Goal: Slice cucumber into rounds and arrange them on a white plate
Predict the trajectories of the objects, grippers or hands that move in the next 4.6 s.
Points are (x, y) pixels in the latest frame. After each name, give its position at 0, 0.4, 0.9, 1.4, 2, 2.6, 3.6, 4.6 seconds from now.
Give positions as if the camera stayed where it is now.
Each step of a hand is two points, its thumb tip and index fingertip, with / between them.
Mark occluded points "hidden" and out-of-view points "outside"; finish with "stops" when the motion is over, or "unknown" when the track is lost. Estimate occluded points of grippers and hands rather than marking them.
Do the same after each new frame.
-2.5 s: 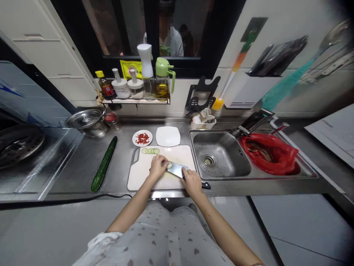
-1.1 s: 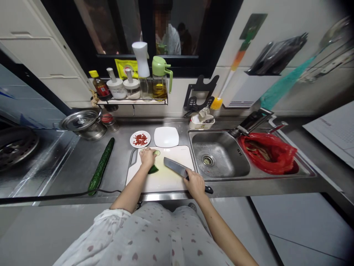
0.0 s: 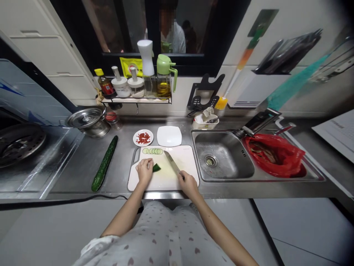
kitchen knife with black handle: (175, 168) (173, 169) (167, 171) (166, 173) (164, 172) (163, 171) stops
left hand: (152, 161)/(152, 159) (155, 167)/(156, 165) stops
right hand: (180, 174)/(178, 175) (177, 175)/(177, 176) (172, 177)/(172, 177) (170, 178)/(170, 178) (170, 179)/(169, 179) (170, 179)/(168, 178) (171, 181)/(168, 180) (168, 177)/(165, 176)

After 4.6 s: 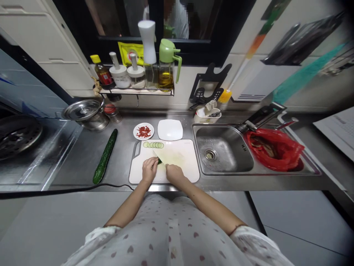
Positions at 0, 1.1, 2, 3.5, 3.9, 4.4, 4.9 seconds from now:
kitchen knife with black handle: (163, 163) (163, 163) (163, 163) (164, 166) (163, 163) (167, 166) (170, 165)
right hand: (170, 171)/(167, 170) (169, 170)/(166, 169) (170, 170)/(167, 170) (171, 175)/(169, 173) (169, 169)/(167, 168) (171, 171)/(170, 171) (175, 171)/(175, 168)

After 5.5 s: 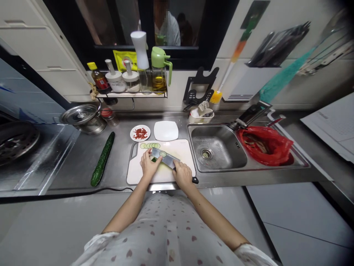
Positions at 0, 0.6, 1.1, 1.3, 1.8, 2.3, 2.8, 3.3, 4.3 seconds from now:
kitchen knife with black handle: (171, 163) (174, 165) (177, 167) (180, 167) (180, 167) (180, 167) (178, 166) (175, 166) (165, 165)
thin cucumber round: (163, 154) (162, 154) (161, 150) (160, 147) stops
left hand: (160, 156)/(151, 148) (162, 157)/(159, 152) (159, 150)/(158, 149) (158, 147)/(158, 147) (159, 146)/(158, 143) (158, 147)/(158, 145) (151, 146)/(151, 143) (151, 158)/(152, 156) (154, 162)/(155, 160)
right hand: (175, 170)/(174, 161) (177, 172)/(176, 162) (184, 175)/(182, 167) (185, 176)/(185, 167) (186, 176)/(185, 168) (186, 176)/(184, 168) (184, 174)/(183, 167) (181, 172)/(180, 169) (169, 171)/(170, 172)

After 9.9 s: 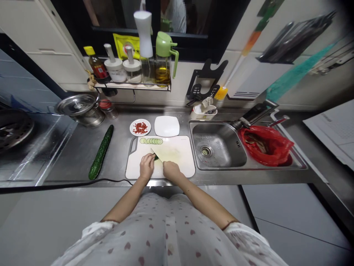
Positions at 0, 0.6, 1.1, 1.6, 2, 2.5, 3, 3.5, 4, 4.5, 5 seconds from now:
kitchen knife with black handle: (160, 160) (160, 159) (161, 161) (161, 161) (159, 157) (163, 162) (167, 167) (170, 164) (172, 162) (177, 163) (179, 163)
thin cucumber round: hidden hidden hidden hidden hidden hidden hidden (165, 157) (166, 154) (168, 154) (171, 153)
left hand: (153, 158)/(156, 156) (154, 158)/(156, 156) (153, 158)/(156, 156) (153, 158)/(156, 156) (153, 158)/(156, 156) (154, 158)/(156, 155) (153, 158)/(156, 155) (153, 158)/(155, 155) (155, 154)/(155, 149) (168, 152)/(168, 152) (168, 151)/(169, 150)
right hand: (167, 168)/(164, 167) (166, 166)/(163, 165) (167, 169)/(165, 168) (167, 169)/(165, 168) (164, 165)/(163, 164) (167, 169)/(167, 168) (172, 173)/(171, 172) (175, 173)/(173, 167) (176, 171)/(175, 163) (179, 170)/(177, 162) (182, 171)/(180, 163)

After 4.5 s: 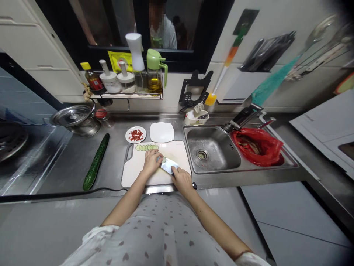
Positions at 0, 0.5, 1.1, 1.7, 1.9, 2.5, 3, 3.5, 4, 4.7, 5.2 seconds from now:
kitchen knife with black handle: (172, 168) (174, 168) (175, 166) (176, 166) (176, 165) (175, 164) (175, 162) (176, 161) (179, 162) (178, 162) (172, 165)
short cucumber end piece: hidden hidden (150, 163) (150, 163) (150, 163) (143, 160) (117, 153) stops
thin cucumber round: (163, 159) (165, 158) (158, 148) (158, 148) (158, 148) (158, 148) (158, 148) (158, 148) (158, 148) (158, 148) (153, 158)
left hand: (163, 157)/(163, 157) (163, 156)/(164, 156) (153, 147)/(155, 145) (148, 147)/(148, 145) (146, 151)/(147, 150) (146, 162)/(143, 155) (122, 154)/(114, 151) (123, 154)/(115, 151) (128, 151)/(120, 146) (156, 149)/(157, 146) (150, 156)/(151, 155)
right hand: (175, 175)/(172, 167) (177, 176)/(176, 168) (179, 176)/(178, 169) (180, 176)/(178, 168) (180, 175)/(178, 167) (178, 172)/(177, 166) (180, 172)/(178, 166) (180, 171)/(180, 166) (183, 169)/(182, 170) (183, 170)/(181, 170) (177, 171)/(177, 173)

